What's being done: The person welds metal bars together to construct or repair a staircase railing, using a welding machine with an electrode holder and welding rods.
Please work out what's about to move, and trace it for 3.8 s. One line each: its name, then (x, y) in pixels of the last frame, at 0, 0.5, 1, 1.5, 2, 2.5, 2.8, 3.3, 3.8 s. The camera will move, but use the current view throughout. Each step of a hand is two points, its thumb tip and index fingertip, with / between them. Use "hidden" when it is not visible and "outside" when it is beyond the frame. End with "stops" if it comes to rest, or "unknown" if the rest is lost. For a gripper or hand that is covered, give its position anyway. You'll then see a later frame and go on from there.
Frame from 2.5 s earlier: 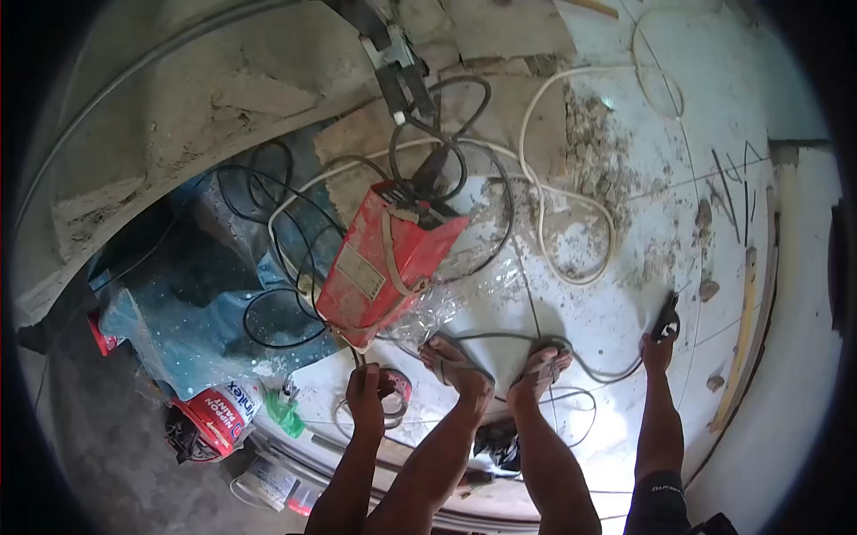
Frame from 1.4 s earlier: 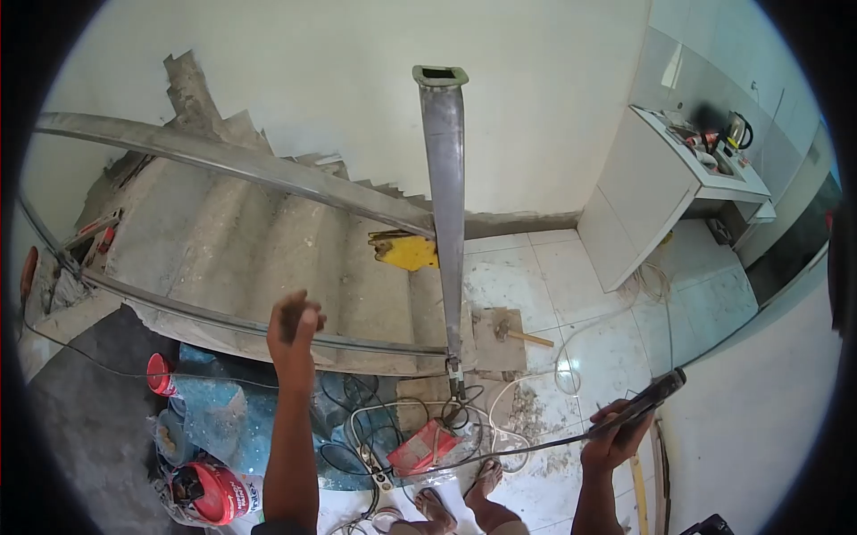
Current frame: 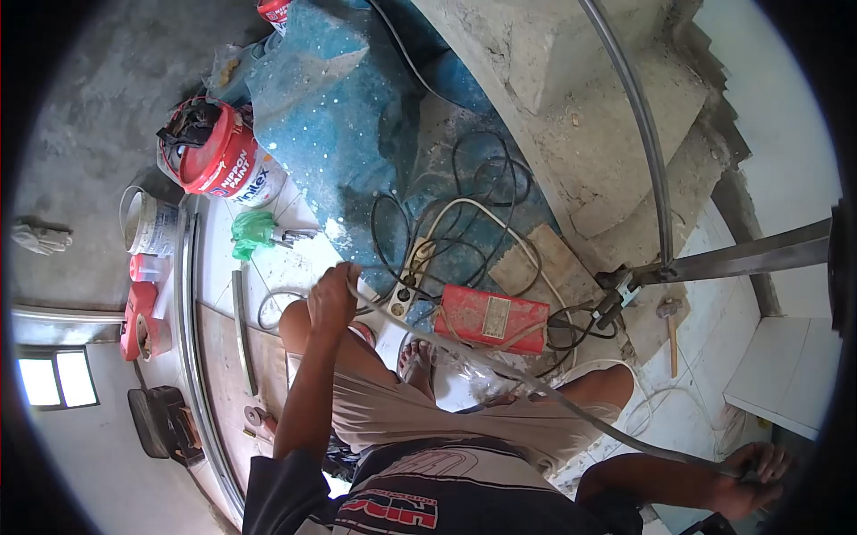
black electrode holder with rod: (763, 471) hidden hidden hidden hidden hidden hidden hidden (655, 451)
grey welding cable: (516, 373) (677, 442) (714, 438) (800, 324) (722, 371) (773, 355) (744, 407) (654, 445) hidden
left hand: (355, 270)/(349, 270) (561, 72)/(537, 46) unknown

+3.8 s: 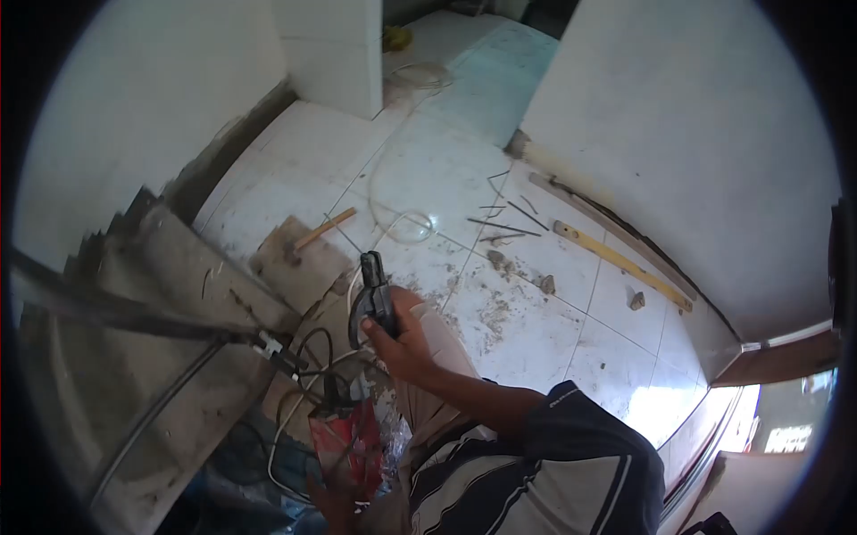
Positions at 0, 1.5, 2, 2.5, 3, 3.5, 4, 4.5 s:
black electrode holder with rod: (376, 294) (332, 306) (297, 333) hidden hidden hidden (245, 478) (276, 432)
grey welding cable: hidden (337, 424) (334, 444) (326, 447) hidden hidden hidden (345, 493)
left hand: (350, 483)/(312, 474) (362, 463)/(314, 460) (348, 466)/(310, 466) (347, 465)/(320, 466) (340, 457)/(318, 456) (328, 454)/(309, 455) (333, 449)/(314, 448) (337, 476)/(318, 463)
right hand: (366, 323)/(369, 306) (323, 304)/(331, 309) (275, 331)/(284, 330) (223, 397)/(228, 382) (235, 481)/(231, 470) (264, 503)/(259, 498) (252, 487)/(239, 478) (278, 443)/(271, 435)

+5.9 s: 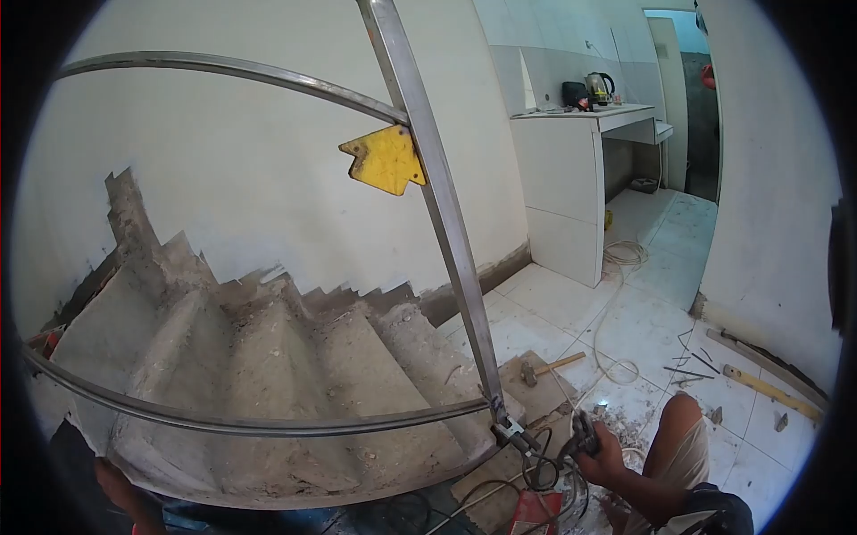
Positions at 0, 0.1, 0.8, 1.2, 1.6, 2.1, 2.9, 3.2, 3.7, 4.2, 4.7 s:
black electrode holder with rod: (584, 433) (575, 419) (589, 346) (599, 336) (607, 335) (608, 357) (613, 258) (507, 113) (446, 96) (445, 97) (436, 100)
grey welding cable: hidden hidden hidden hidden (582, 402) (603, 433) (626, 388) (531, 356) (525, 359) (515, 374) (502, 385)
long thin welding rod: hidden hidden (69, 438) (317, 333) (301, 61) (374, 42) (290, 128) (286, 120) (299, 117) stops
right hand: (572, 452)/(581, 440) (564, 438)/(574, 421) (587, 364)/(581, 353) (599, 350)/(593, 349) (607, 345)/(600, 340) (608, 368)/(604, 364) (589, 270)/(598, 271) (470, 124)/(480, 124) (406, 118)/(426, 114) (411, 113)/(422, 108) (404, 120)/(402, 113)

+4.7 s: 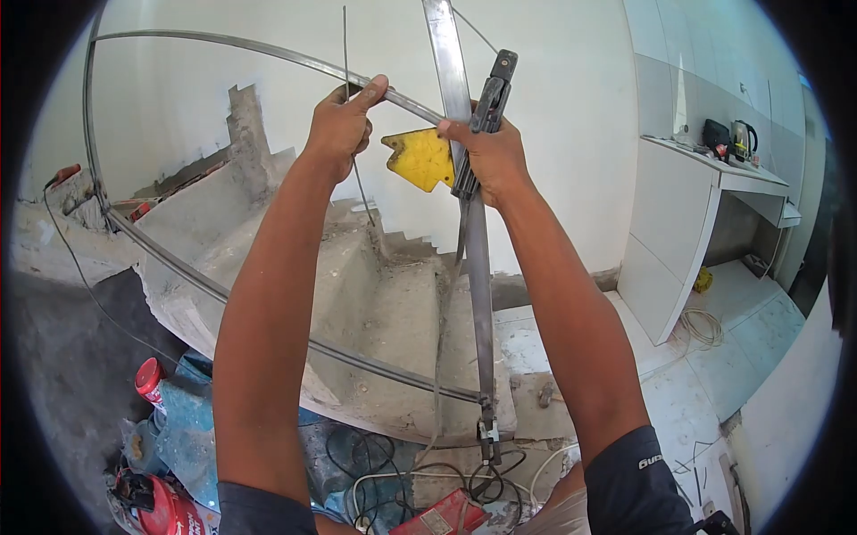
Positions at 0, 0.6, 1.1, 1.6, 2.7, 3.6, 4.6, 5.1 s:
black electrode holder with rod: (487, 110) (489, 109) (489, 110) (538, 142) (548, 236) (515, 266) (507, 251) (503, 251)
grey welding cable: (437, 388) (445, 388) (448, 384) (444, 403) (499, 425) (499, 427) (499, 432) (505, 420)
long thin welding rod: (351, 115) (351, 116) (353, 117) (295, 107) (286, 173) (354, 10) (437, 18) (435, 30)
left hand: (387, 78)/(377, 95) (385, 79)/(379, 95) (386, 77)/(378, 92) (298, 64)/(319, 99) (288, 109)/(320, 137) outside/(372, 15) (448, 17)/(449, 10) (443, 23)/(448, 18)
right hand: (440, 126)/(456, 115) (441, 125)/(453, 133) (441, 126)/(453, 130) (509, 142)/(519, 141) (533, 272)/(555, 224) (465, 303)/(533, 240) (457, 283)/(524, 226) (457, 286)/(526, 224)

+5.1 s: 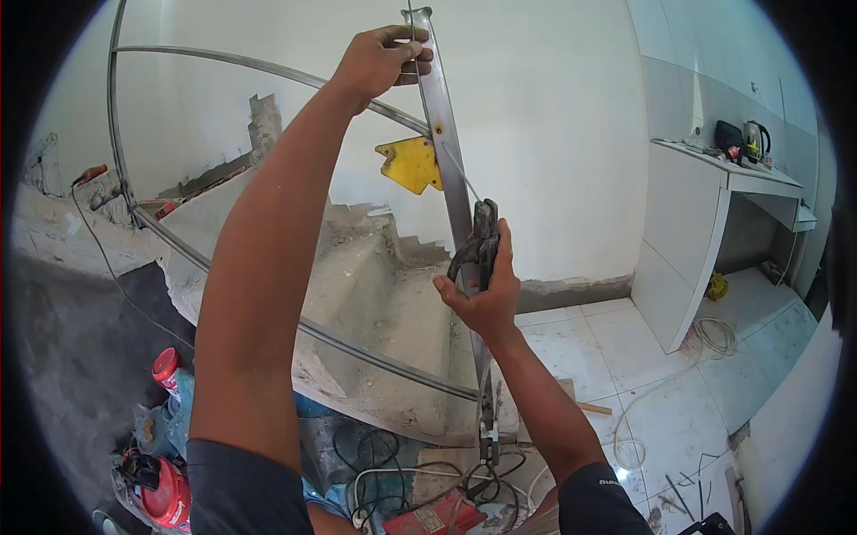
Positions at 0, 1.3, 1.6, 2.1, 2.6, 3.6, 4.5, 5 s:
right hand: (439, 279)/(504, 222) (428, 271)/(500, 214) (429, 272)/(498, 214) (425, 273)/(497, 217) stops

